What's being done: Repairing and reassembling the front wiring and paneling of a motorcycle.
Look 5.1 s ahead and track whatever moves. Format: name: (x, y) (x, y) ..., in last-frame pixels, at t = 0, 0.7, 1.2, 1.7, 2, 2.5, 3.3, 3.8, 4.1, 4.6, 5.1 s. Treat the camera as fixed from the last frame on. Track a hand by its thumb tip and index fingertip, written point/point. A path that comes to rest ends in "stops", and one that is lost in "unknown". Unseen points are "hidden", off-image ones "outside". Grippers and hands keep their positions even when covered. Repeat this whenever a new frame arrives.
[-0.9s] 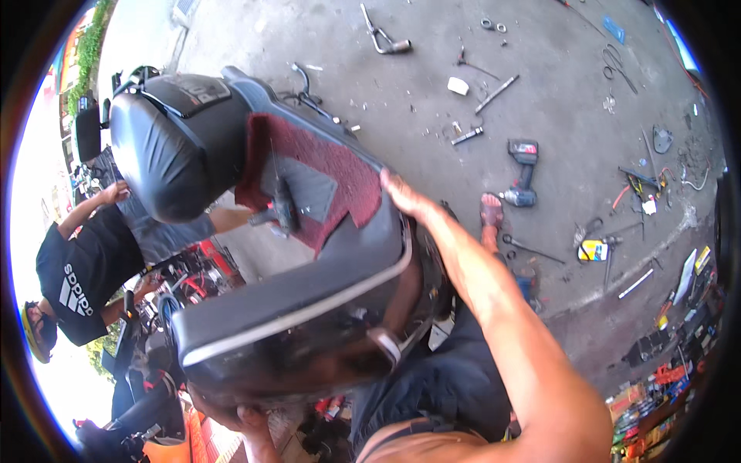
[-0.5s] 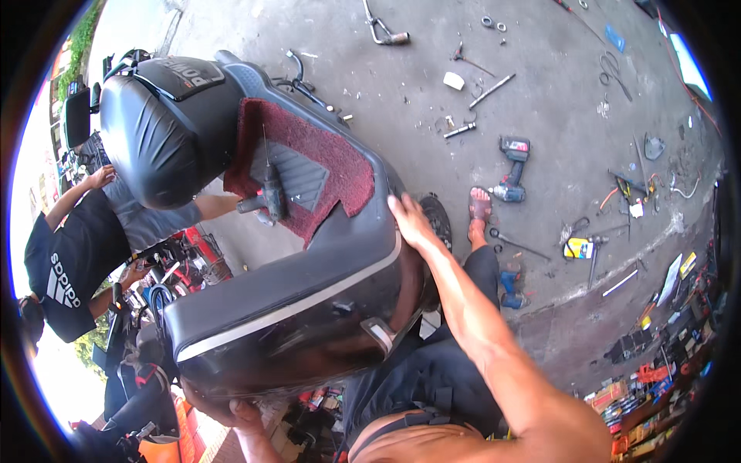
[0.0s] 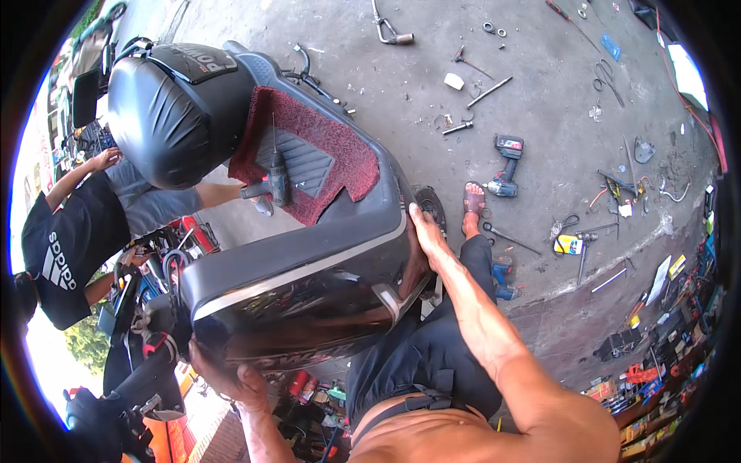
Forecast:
black scooter front panel with POWER lettering: (315, 315) (270, 373) (284, 344) (328, 314) (338, 311) (381, 306) (306, 333) (279, 355) (281, 346) (294, 342) (291, 343)
left hand: (244, 369)/(191, 343) (274, 387)/(248, 384) (250, 359)/(231, 346) (324, 316)/(338, 304) (313, 265)/(334, 249) (345, 252)/(364, 242) (303, 268)/(303, 256) (278, 317)/(284, 301) (238, 351)/(241, 322) (214, 330)/(223, 309) (220, 323)/(220, 308)
right hand: (415, 207)/(424, 213) (229, 320)/(249, 246) (242, 279)/(261, 229) (203, 295)/(255, 194) unknown

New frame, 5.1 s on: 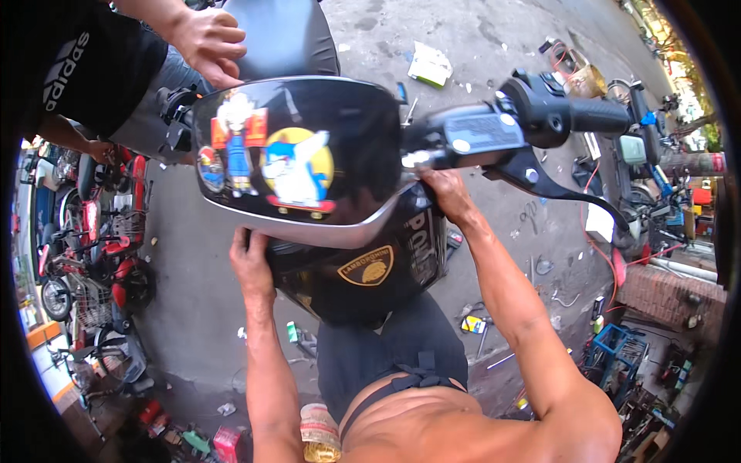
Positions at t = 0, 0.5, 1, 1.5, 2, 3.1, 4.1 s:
black scooter front panel with POWER lettering: (359, 272) (357, 264) (297, 262) (277, 283) (320, 267) (399, 252) (369, 268)
left hand: (263, 232)/(262, 221) (239, 228)/(246, 221) (209, 226)/(228, 219) (198, 239)/(208, 229) (203, 234)/(220, 223) (269, 241)/(266, 222) (230, 364)/(230, 361)
right hand: (416, 180)/(414, 173) (439, 192)/(426, 180) (431, 182)/(414, 182) (439, 265)/(427, 271) (420, 239)/(413, 243) (467, 174)/(470, 163) (447, 179)/(461, 161)

